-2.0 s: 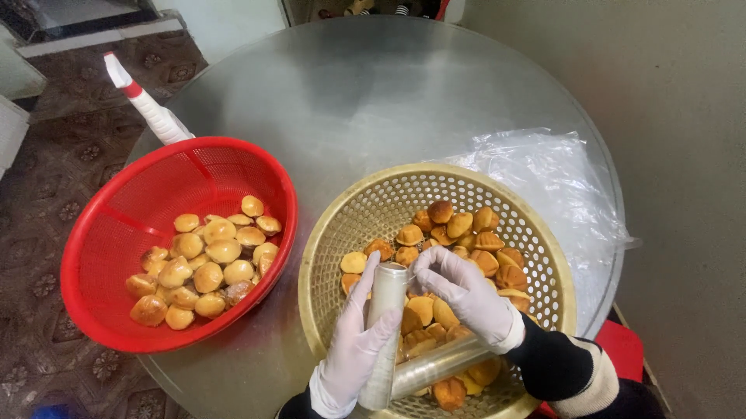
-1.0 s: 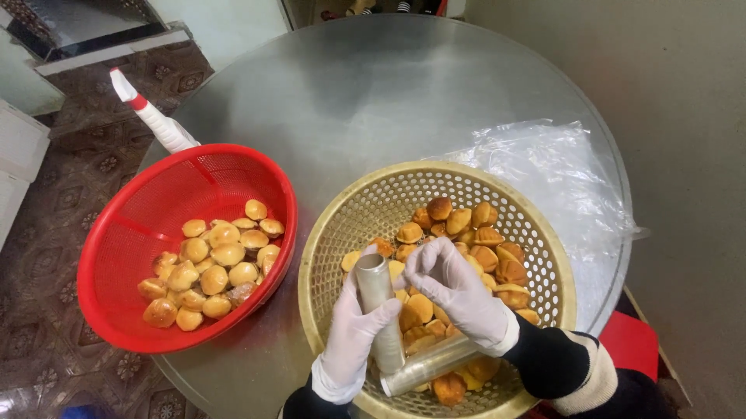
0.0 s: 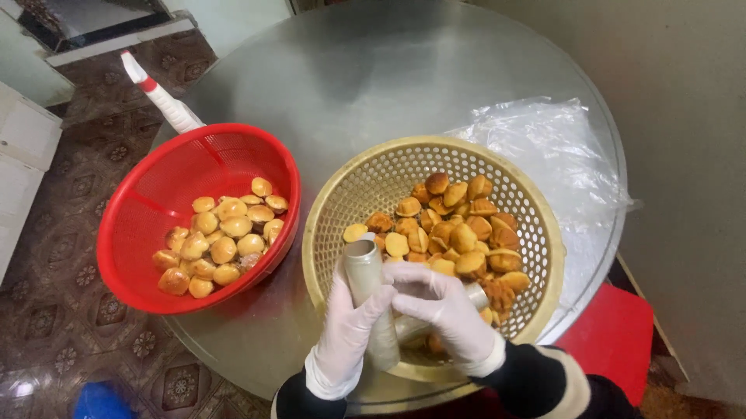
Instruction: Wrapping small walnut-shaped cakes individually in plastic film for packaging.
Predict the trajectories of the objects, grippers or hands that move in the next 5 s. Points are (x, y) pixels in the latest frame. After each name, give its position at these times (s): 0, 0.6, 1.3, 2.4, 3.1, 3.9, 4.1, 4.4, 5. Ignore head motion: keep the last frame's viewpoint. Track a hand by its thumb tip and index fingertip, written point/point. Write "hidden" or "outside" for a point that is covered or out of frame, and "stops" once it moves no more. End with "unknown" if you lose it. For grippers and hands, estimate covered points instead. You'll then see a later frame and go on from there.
whitish plastic film roll: (373, 304) (372, 335) (302, 362) (258, 389) (264, 341) stops
yellowish plastic film roll: (449, 311) (449, 311) (449, 311) (449, 311) (449, 311) (449, 311) (449, 311) (449, 311) (429, 315)
left hand: (391, 288)/(376, 245) (378, 303)/(374, 282) (323, 318)/(300, 278) (273, 346)/(245, 327) (291, 329)/(261, 301) (258, 337)/(235, 320) (261, 336)/(239, 311) (340, 303)/(343, 278) (412, 320)/(411, 307)
right hand: (393, 298)/(384, 279) (409, 311)/(408, 311) (350, 334)/(353, 333) (310, 361)/(310, 355) (326, 345)/(324, 320) outside outside (450, 284)/(441, 253) (456, 293)/(456, 290)

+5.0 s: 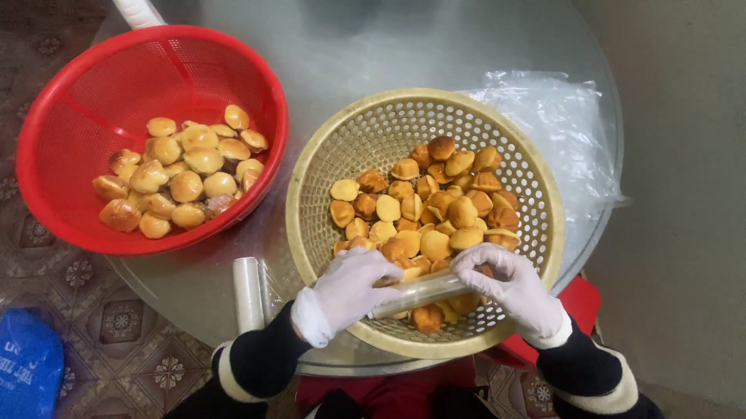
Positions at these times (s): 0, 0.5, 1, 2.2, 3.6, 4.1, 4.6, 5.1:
yellowish plastic film roll: (422, 292) (430, 295) (433, 298) (430, 307) stops
dark brown walnut-shaped cake: (442, 148) (442, 148) (442, 148) (442, 148) (422, 261) (434, 285) (441, 292) (434, 285)
left hand: (402, 295)/(401, 280) (401, 305)/(398, 289) (389, 306)/(392, 308) (403, 198)/(417, 199) (411, 230)/(441, 226) (389, 218)/(458, 238) (425, 282)/(458, 262) (444, 296)/(450, 254)
right hand: (456, 274)/(455, 270) (470, 284)/(467, 284) (487, 284)/(482, 284) (445, 337)/(434, 319) (420, 301)/(421, 294) (414, 279)/(417, 271) (411, 263)/(412, 255) (457, 204)/(433, 186)

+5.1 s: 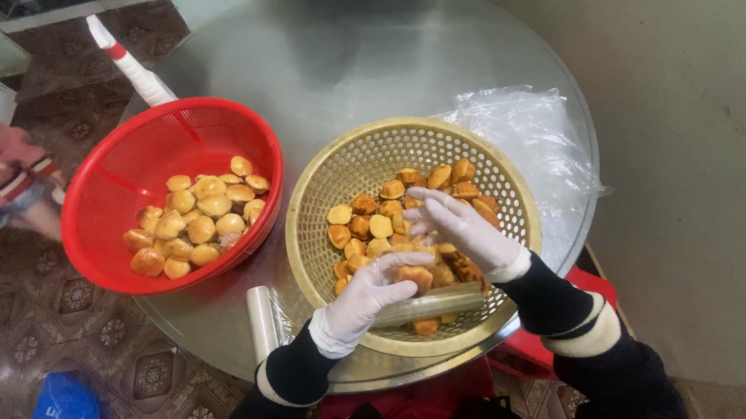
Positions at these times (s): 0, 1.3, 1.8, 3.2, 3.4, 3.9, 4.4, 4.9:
dark brown walnut-shaped cake: (414, 279) (411, 267) (414, 274) (420, 275) (420, 275) (427, 272) (417, 265) (409, 251)
left hand: (422, 287)/(426, 251) (417, 278)/(405, 230) (397, 247)/(403, 225) (403, 266)/(411, 263) (398, 266)/(413, 259) (434, 304)/(439, 229) (423, 294)/(435, 249) (412, 280)/(428, 253)
right hand: (421, 205)/(406, 195) (414, 290)/(408, 249) (416, 298)/(415, 242) (424, 295)/(414, 247) (424, 294)/(411, 258) (412, 292)/(418, 247) (440, 267)/(427, 246) (433, 305)/(425, 269)

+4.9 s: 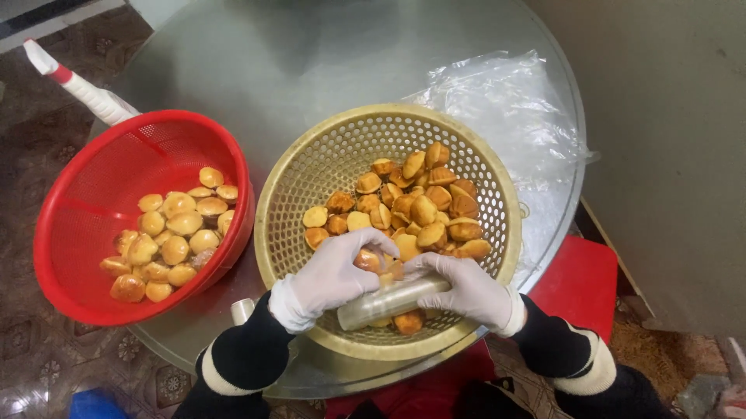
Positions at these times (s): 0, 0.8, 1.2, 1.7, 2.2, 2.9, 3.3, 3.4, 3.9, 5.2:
yellowish plastic film roll: (394, 301) (420, 295) (412, 301) (411, 297) (387, 301) (380, 306) (379, 308) (378, 308) (348, 330) (348, 330)
dark brown walnut-shaped cake: (368, 261) hidden hidden hidden (289, 300) (186, 296) (256, 282) (263, 281) (343, 282) (366, 291)
left hand: (381, 287)/(397, 256) (401, 272)/(395, 278) (404, 277)/(403, 288) (401, 300)/(405, 293) (294, 264)/(292, 248) (158, 241)/(167, 237) (291, 270)/(253, 225) (307, 276)/(261, 225) (343, 247)/(345, 228) (357, 270)/(351, 237)
right hand: (409, 307)/(399, 269) (414, 274)/(416, 277) (411, 279)/(414, 280) (410, 274)/(416, 282) (410, 280)/(412, 287) (409, 297)/(409, 298) (429, 286)/(417, 286) (426, 279)/(414, 276) (367, 292)/(362, 275) (416, 341)/(402, 288)

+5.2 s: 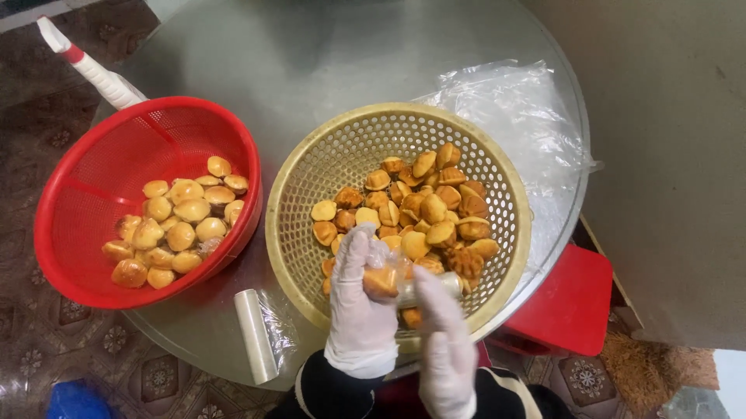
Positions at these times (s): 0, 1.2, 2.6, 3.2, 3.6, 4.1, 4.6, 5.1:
dark brown walnut-shaped cake: (381, 282) (405, 290) (400, 300) (409, 295) (412, 292) (415, 285) (415, 266) (415, 263)
left hand: (373, 260)/(368, 229) (391, 258)/(396, 256) (389, 261)/(397, 244) (391, 279)/(395, 248) (387, 274)/(408, 272) (396, 273)/(414, 264) (406, 283)/(402, 232) (401, 273)/(399, 239)
right hand: (439, 327)/(424, 276) (393, 307)/(419, 269) (394, 317)/(406, 277) (402, 303)/(414, 276) (404, 301)/(422, 273) (405, 310)/(424, 259) (418, 283)/(419, 237) (415, 282)/(417, 243)

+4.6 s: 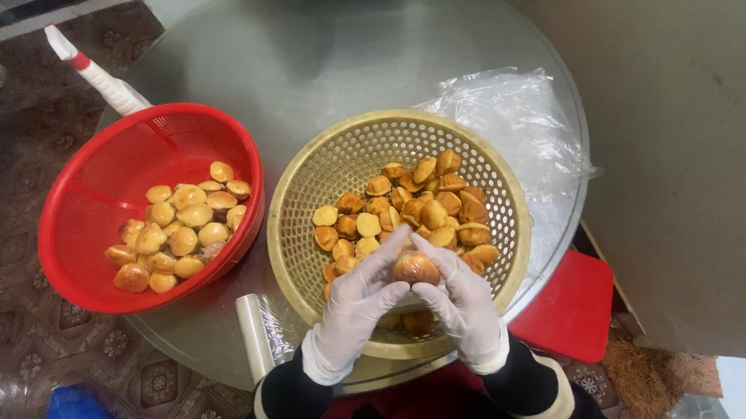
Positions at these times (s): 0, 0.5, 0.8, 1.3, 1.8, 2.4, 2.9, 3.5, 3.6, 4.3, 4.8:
dark brown walnut-shaped cake: (416, 270) (416, 267) (411, 272) (403, 277) (396, 278) (388, 288) (389, 284) (385, 280) (385, 278) (396, 289) (388, 275)
left hand: (407, 287)/(403, 236) (402, 277)/(400, 243) (392, 262)/(400, 243) (392, 275)/(388, 248) (401, 289)/(402, 265) (380, 291)/(386, 270) (380, 286)/(386, 264) (377, 283)/(383, 260) (376, 282)/(381, 257) (397, 304)/(401, 264) (379, 287)/(374, 257)
right hand: (419, 287)/(420, 241) (416, 286)/(417, 247) (409, 293)/(415, 246) (440, 272)/(413, 237) (417, 261)/(420, 268) (414, 277)/(419, 252) (421, 269)/(419, 261) (410, 288)/(399, 271) (403, 304)/(393, 267) (394, 309)/(392, 264) (390, 303)/(395, 254)

